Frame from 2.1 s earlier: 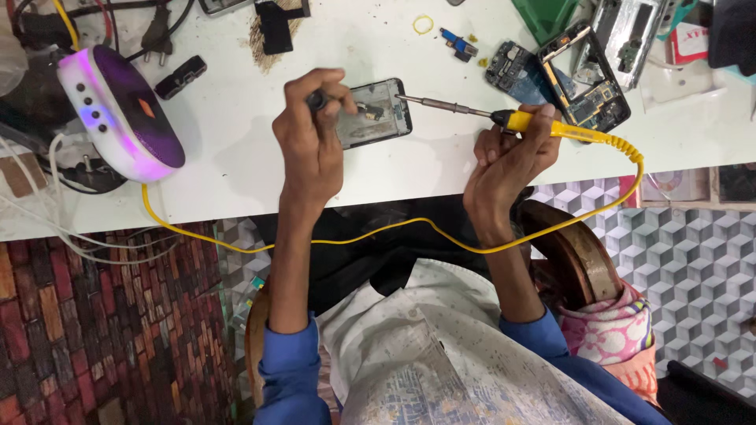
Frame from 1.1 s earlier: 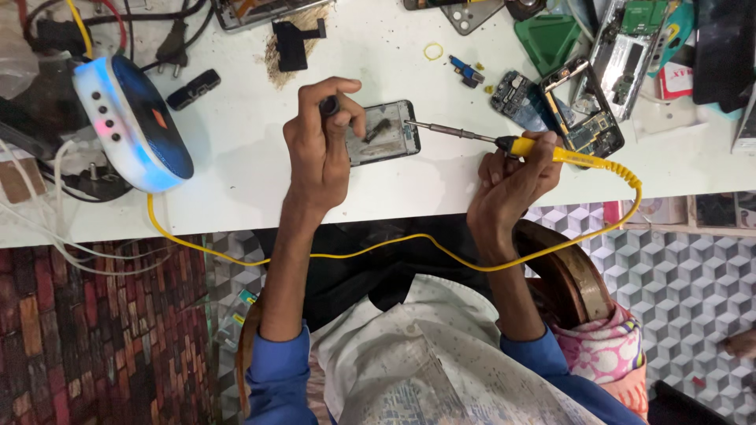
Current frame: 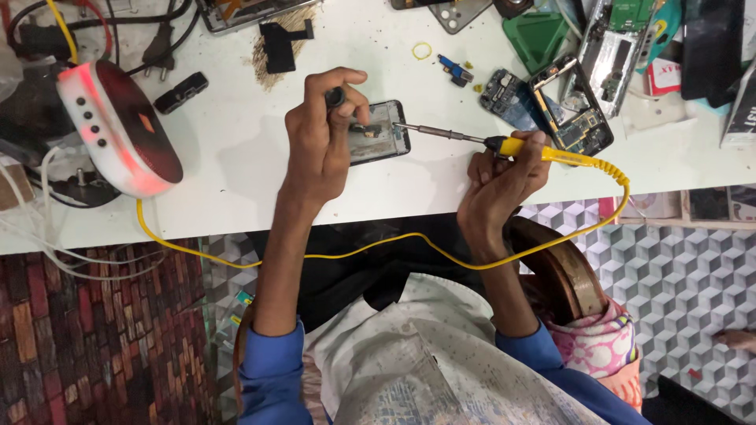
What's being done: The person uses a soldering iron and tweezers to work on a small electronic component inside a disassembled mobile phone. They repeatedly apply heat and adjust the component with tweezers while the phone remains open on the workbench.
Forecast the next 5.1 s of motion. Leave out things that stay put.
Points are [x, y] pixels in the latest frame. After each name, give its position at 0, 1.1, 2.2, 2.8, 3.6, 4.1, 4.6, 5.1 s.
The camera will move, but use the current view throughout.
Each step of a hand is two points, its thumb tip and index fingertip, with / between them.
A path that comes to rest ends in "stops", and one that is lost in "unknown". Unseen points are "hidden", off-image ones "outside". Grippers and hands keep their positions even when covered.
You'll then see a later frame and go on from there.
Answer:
yellow soldering iron: [514, 146] [515, 146] [519, 132] [519, 131] [511, 132] [512, 131] [509, 132] [496, 131]
black-handled precision tool: [334, 97] [309, 111] [313, 99] [304, 108] [315, 106] [315, 109] [312, 111] [324, 109]
left hand: [347, 96]/[360, 78] [320, 112]/[333, 86] [321, 101]/[338, 77] [316, 110]/[330, 85] [327, 110]/[345, 83] [328, 110]/[339, 90] [328, 111]/[336, 90] [332, 118]/[339, 85]
right hand: [546, 139]/[518, 144] [549, 140]/[520, 142] [554, 125]/[524, 131] [554, 125]/[526, 128] [544, 122]/[515, 130] [547, 123]/[517, 129] [544, 120]/[515, 127] [525, 117]/[505, 127]

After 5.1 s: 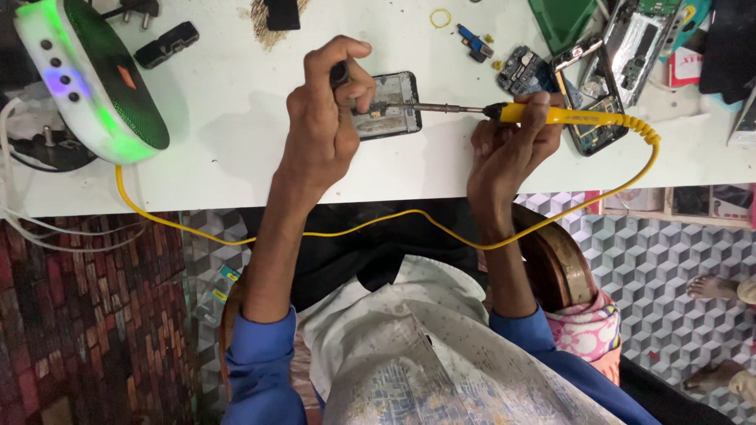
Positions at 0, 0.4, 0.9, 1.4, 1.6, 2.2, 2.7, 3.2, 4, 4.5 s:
yellow soldering iron: [515, 112] [510, 111] [506, 109] [502, 108] [505, 108] [505, 108] [502, 120] [472, 117] [505, 127] [509, 123]
left hand: [344, 86]/[359, 47] [341, 94]/[357, 60] [344, 92]/[354, 68] [341, 99]/[354, 64] [339, 103]/[354, 64] [340, 95]/[353, 69] [351, 89]/[353, 75] [347, 105]/[355, 72] [335, 101]/[347, 68] [342, 101]/[353, 72]
right hand: [548, 99]/[524, 109] [542, 95]/[519, 105] [538, 92]/[517, 104] [536, 90]/[513, 104] [537, 90]/[512, 105] [535, 90]/[517, 106] [531, 107]/[517, 113] [445, 85]/[450, 96] [541, 98]/[521, 116] [541, 104]/[514, 123]

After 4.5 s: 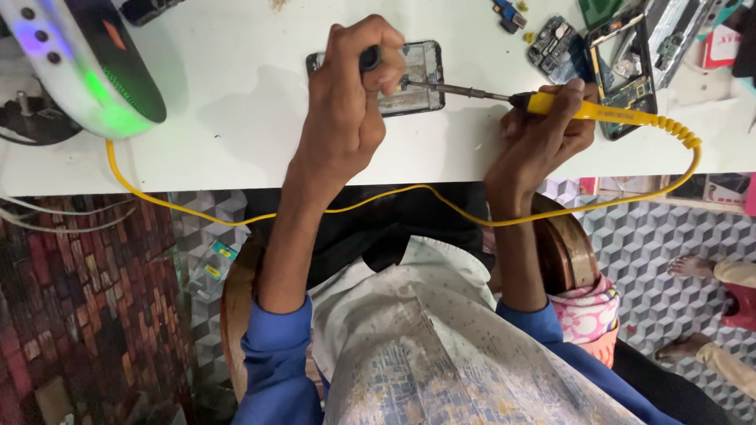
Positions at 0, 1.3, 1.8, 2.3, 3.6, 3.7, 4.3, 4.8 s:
yellow soldering iron: [543, 104] [535, 100] [537, 99] [534, 101] [556, 111] [560, 105] [558, 122] [540, 129]
left hand: [369, 74]/[391, 41] [365, 66]/[385, 37] [371, 64]/[386, 44] [371, 65]/[391, 41] [373, 66]/[391, 31] [369, 68]/[393, 28] [360, 68]/[384, 27] [359, 79]/[381, 33]
right hand: [583, 84]/[547, 104] [574, 84]/[536, 103] [577, 82]/[540, 98] [574, 83]/[537, 100] [599, 101]/[563, 105] [595, 98]/[557, 94] [570, 115]/[563, 106] [550, 123]/[537, 120]

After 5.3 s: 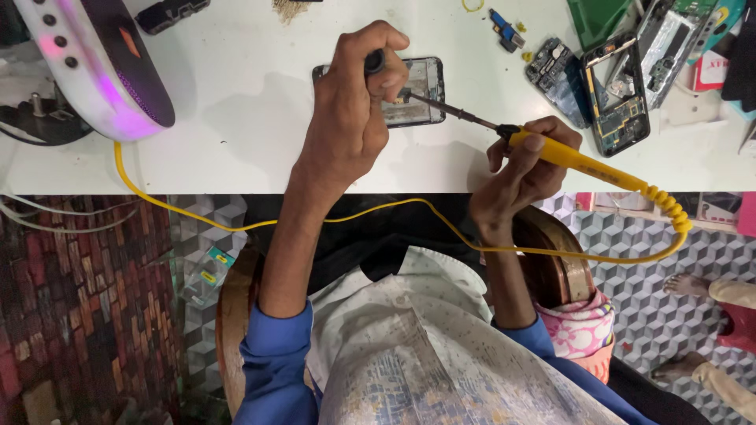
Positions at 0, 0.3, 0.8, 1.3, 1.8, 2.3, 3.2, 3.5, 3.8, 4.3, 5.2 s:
yellow soldering iron: [535, 144] [535, 143] [541, 138] [527, 43] [535, 32] [556, 51] outside outside outside outside [583, 104]
black-handled precision tool: [373, 61] [373, 64] [382, 64] [384, 65] [386, 59] [389, 62] [387, 48] [388, 50] [385, 51] [383, 57] [421, 25]
left hand: [368, 84]/[393, 48] [365, 92]/[393, 45] [377, 83]/[403, 50] [377, 86]/[409, 43] [384, 75]/[406, 48] [381, 81]/[402, 59] [398, 49]/[414, 17] [390, 64]/[418, 24] [388, 63]/[413, 26] [396, 54]/[413, 18] [419, 47]/outside
right hand: [542, 136]/[532, 129] [542, 134]/[533, 127] [533, 126]/[530, 128] [484, 29]/[517, 28] [493, 35]/[508, 56] [507, 46]/[519, 66] outside outside outside outside [616, 82]/[590, 96]

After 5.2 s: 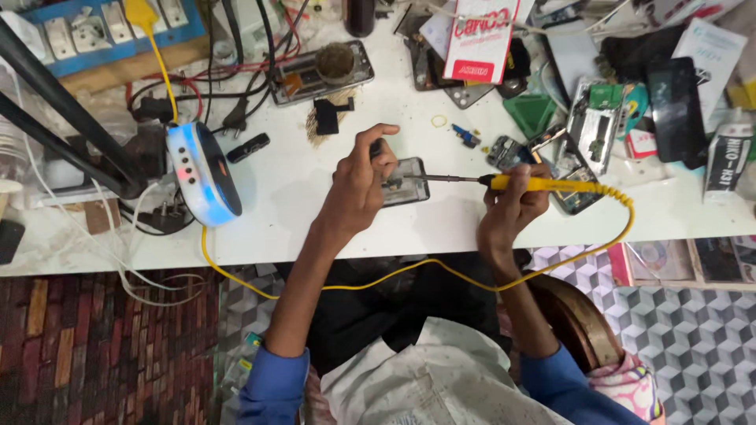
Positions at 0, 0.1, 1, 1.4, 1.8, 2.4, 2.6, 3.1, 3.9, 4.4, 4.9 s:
yellow soldering iron: [512, 183] [508, 185] [502, 194] [500, 194] [498, 188] [492, 190] [497, 190] [498, 187] [497, 191] stops
black-handled precision tool: [376, 149] [372, 142] [372, 163] [368, 161] [365, 159] [364, 161] [364, 161] [364, 162] stops
left hand: [378, 160]/[391, 131] [380, 150]/[389, 126] [371, 177]/[383, 150] [373, 172]/[380, 146] [376, 161]/[379, 147] [375, 162]/[378, 145] [376, 163]/[377, 148] [376, 162]/[378, 148] [374, 166]/[379, 153] stops
right hand: [526, 166]/[516, 177] [522, 174]/[512, 183] [516, 179]/[503, 189] [517, 178]/[502, 187] [516, 175]/[500, 184] [510, 175]/[496, 186] [516, 175]/[501, 186] [517, 172]/[500, 185] [518, 176]/[501, 188] [513, 176]/[497, 187] [510, 177]/[496, 188]

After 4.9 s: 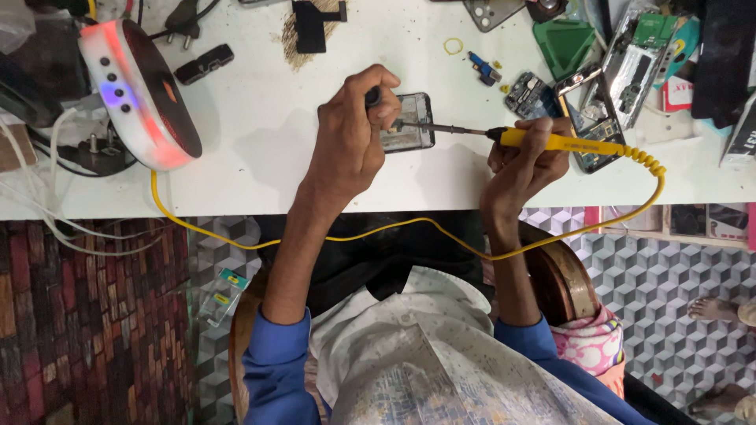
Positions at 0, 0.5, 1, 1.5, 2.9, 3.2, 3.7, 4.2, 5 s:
yellow soldering iron: [520, 138] [519, 137] [519, 137] [519, 139] [502, 75] [508, 83] [563, 78] outside outside
black-handled precision tool: [372, 96] [373, 96] [374, 95] [375, 98] [372, 86] [367, 86] [369, 88] [374, 82] [365, 81]
left hand: [375, 101]/[391, 79] [373, 105]/[391, 77] [374, 104]/[391, 75] [371, 109]/[390, 78] [379, 91]/[391, 70] [380, 86]/[386, 68] [377, 90]/[386, 72] [378, 95]/[391, 65] [382, 81]/[384, 63]
right hand: [550, 122]/[525, 133] [552, 122]/[526, 130] [550, 124]/[526, 132] [550, 123]/[526, 133] [453, 78]/[472, 84] [465, 76]/[476, 81] [537, 49]/[531, 67] outside outside

